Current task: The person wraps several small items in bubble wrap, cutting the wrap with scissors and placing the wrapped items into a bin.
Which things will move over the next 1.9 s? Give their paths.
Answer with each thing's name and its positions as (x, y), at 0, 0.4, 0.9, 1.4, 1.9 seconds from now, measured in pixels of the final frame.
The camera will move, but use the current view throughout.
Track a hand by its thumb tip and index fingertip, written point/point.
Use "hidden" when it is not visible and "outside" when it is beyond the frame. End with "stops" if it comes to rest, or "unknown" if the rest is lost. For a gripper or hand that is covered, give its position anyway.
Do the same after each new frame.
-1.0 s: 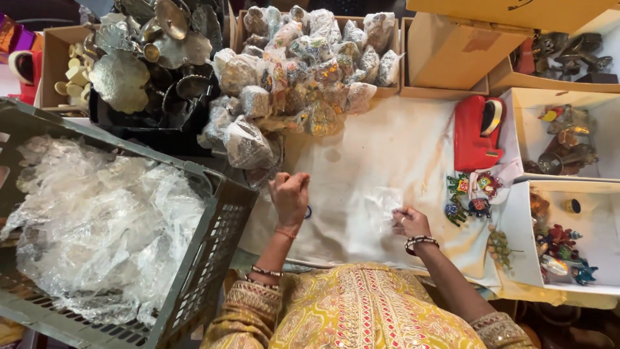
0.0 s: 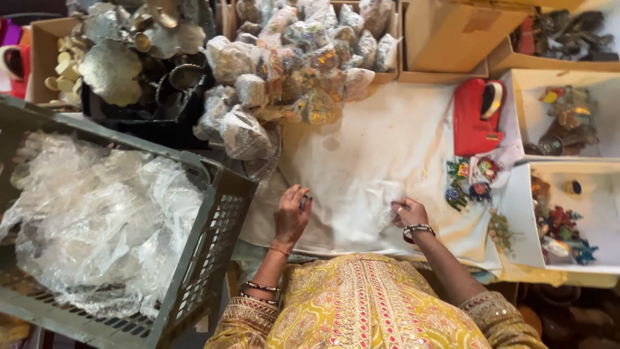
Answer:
small clear bubble wrap piece: (381, 204) (361, 202) (404, 200) (396, 210) (395, 185)
left hand: (308, 200)/(306, 189) (362, 219)/(364, 209) (390, 221)/(409, 202) (390, 201)/(376, 179) (379, 185)/(376, 174)
right hand: (392, 205)/(392, 205) (375, 217)/(373, 212) (398, 213)/(395, 207) (416, 203)/(410, 200) (417, 182)/(415, 180)

